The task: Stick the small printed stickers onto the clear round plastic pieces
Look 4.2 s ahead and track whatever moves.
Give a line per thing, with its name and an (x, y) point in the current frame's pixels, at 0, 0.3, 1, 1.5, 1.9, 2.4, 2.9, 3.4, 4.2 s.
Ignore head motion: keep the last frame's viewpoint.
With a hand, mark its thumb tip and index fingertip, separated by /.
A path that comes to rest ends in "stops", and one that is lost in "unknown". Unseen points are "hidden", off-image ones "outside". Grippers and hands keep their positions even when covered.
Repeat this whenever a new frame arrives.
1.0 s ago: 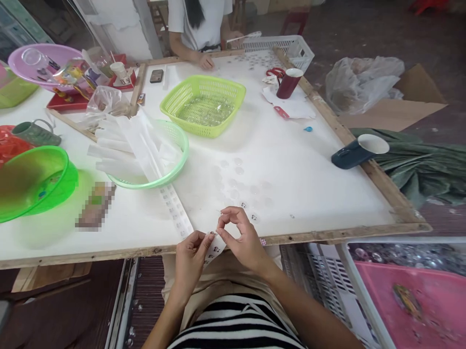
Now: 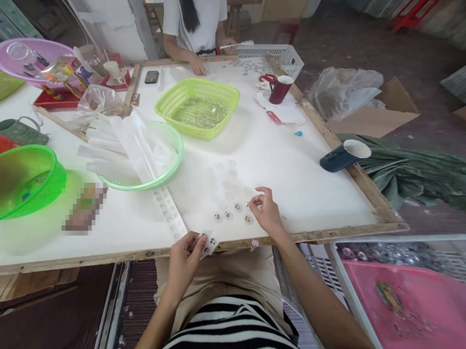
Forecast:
white sticker backing strip: (209, 244) (209, 244) (209, 244) (210, 245) (209, 245) (209, 247) (207, 252) (205, 258) (210, 247)
small printed sticker: hidden hidden hidden (267, 197) (261, 202) (264, 208) stops
left hand: (205, 237)/(202, 249) (206, 237)/(203, 249) (206, 239)/(203, 250) (206, 238)/(204, 248) (206, 238)/(204, 249) (204, 240)/(203, 251) (206, 238)/(208, 236) (203, 234)/(199, 250) (207, 238)/(198, 255)
right hand: (251, 204)/(255, 191) (253, 204)/(251, 188) (253, 203)/(252, 189) (270, 195)/(271, 198) (262, 201)/(264, 200) (263, 200)/(263, 202) (210, 239)/(212, 243) (216, 236)/(214, 231) (227, 203)/(234, 192)

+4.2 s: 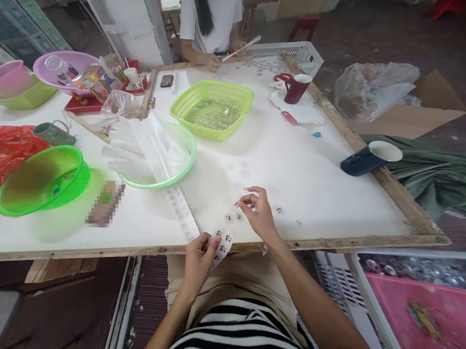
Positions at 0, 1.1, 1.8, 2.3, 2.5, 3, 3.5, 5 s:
white sticker backing strip: (222, 247) (220, 247) (219, 247) (217, 255) (217, 264) (216, 259) (220, 255) (218, 249)
left hand: (219, 238)/(210, 254) (217, 237)/(209, 252) (216, 236)/(208, 251) (215, 235)/(216, 232) (214, 237)/(214, 247) (214, 235)/(209, 249) stops
right hand: (240, 204)/(247, 193) (244, 193)/(244, 195) (241, 194)/(240, 196) (221, 234)/(225, 239) (224, 236)/(222, 237) (226, 235)/(223, 233) (219, 228)/(221, 210) (230, 198)/(225, 189)

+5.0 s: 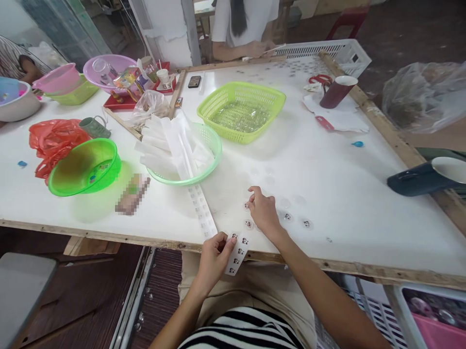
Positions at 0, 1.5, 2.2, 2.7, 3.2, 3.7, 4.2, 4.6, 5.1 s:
small printed sticker: hidden hidden hidden hidden (260, 226) (291, 211) (293, 199) (288, 198) (288, 201)
left hand: (235, 239)/(226, 253) (234, 236)/(225, 249) (237, 237)/(237, 242) (233, 235)/(226, 251) (236, 237)/(228, 254) (235, 240)/(227, 254) (233, 237)/(227, 250) stops
right hand: (251, 202)/(247, 192) (270, 195)/(271, 194) (243, 233)/(245, 235) (247, 236)/(246, 235) (255, 228)/(254, 222) (291, 209)/(304, 199) (293, 198)/(302, 189) (290, 198)/(294, 188) (298, 194)/(303, 185)

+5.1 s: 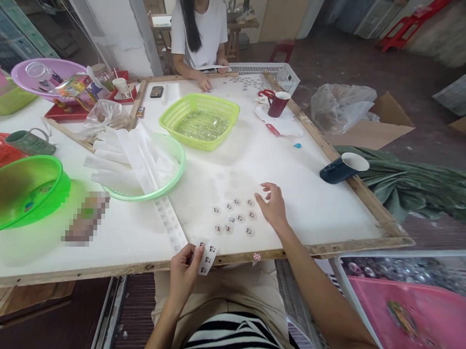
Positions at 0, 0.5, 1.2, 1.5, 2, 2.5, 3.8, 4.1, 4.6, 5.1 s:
small printed sticker: hidden hidden hidden hidden hidden hidden hidden hidden (238, 198) (227, 194)
left hand: (201, 248)/(198, 263) (202, 248)/(198, 262) (200, 248)/(196, 264) (197, 245)/(193, 262) (200, 246)/(200, 257) (199, 247)/(198, 260) (202, 247)/(204, 254) (202, 249)/(205, 257) (198, 250)/(200, 259) (198, 248)/(201, 256)
right hand: (257, 195)/(260, 186) (261, 196)/(261, 198) (258, 197)/(256, 199) (208, 250)/(210, 239) (210, 244)/(209, 245) (211, 244)/(211, 242) (211, 240)/(210, 229) (209, 241)/(213, 225) (240, 198)/(249, 188) (229, 193)/(232, 183)

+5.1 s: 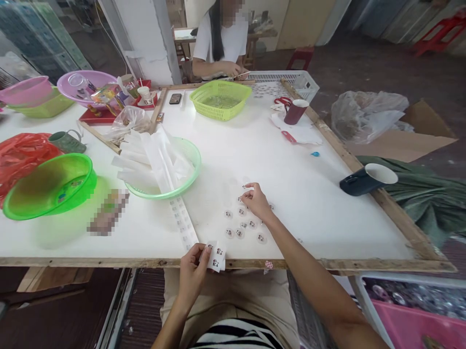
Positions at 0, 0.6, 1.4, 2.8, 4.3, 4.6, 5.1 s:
left hand: (211, 248)/(212, 256) (211, 248)/(212, 257) (211, 247)/(212, 255) (209, 245)/(210, 253) (206, 243)/(199, 263) (208, 246)/(208, 257) (210, 247)/(203, 264)
right hand: (242, 197)/(245, 188) (247, 191)/(249, 187) (247, 187)/(245, 188) (234, 201)/(233, 202) (218, 248)/(215, 245) (219, 246)/(217, 246) (216, 236)/(216, 222)

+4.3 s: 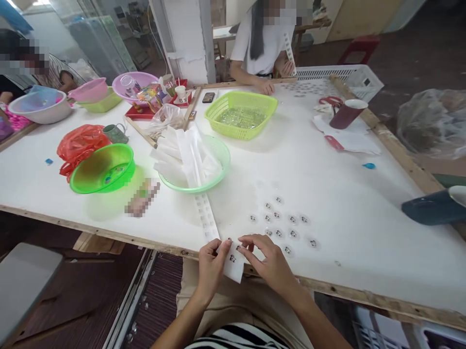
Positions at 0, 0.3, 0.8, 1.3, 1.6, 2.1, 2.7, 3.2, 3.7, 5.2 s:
white sticker backing strip: (234, 263) (235, 262) (237, 262) (234, 265) (233, 264) (233, 263) (234, 262) (233, 264) (235, 267) (239, 271)
left hand: (230, 241)/(221, 258) (232, 245)/(230, 255) (234, 246)/(224, 260) (231, 247)/(222, 261) (231, 246)/(222, 260) (231, 246)/(223, 259) (232, 247)/(222, 260) (229, 245)/(220, 259) (236, 247)/(235, 249) (237, 248)/(227, 259)
right hand: (241, 248)/(239, 245) (243, 247)/(240, 246) (241, 236)/(242, 222) (262, 202)/(268, 193) (255, 201)/(255, 191) (257, 194)/(256, 190) (252, 195)/(251, 193) (260, 205)/(257, 206) (242, 247)/(247, 259) (278, 182)/(280, 171)

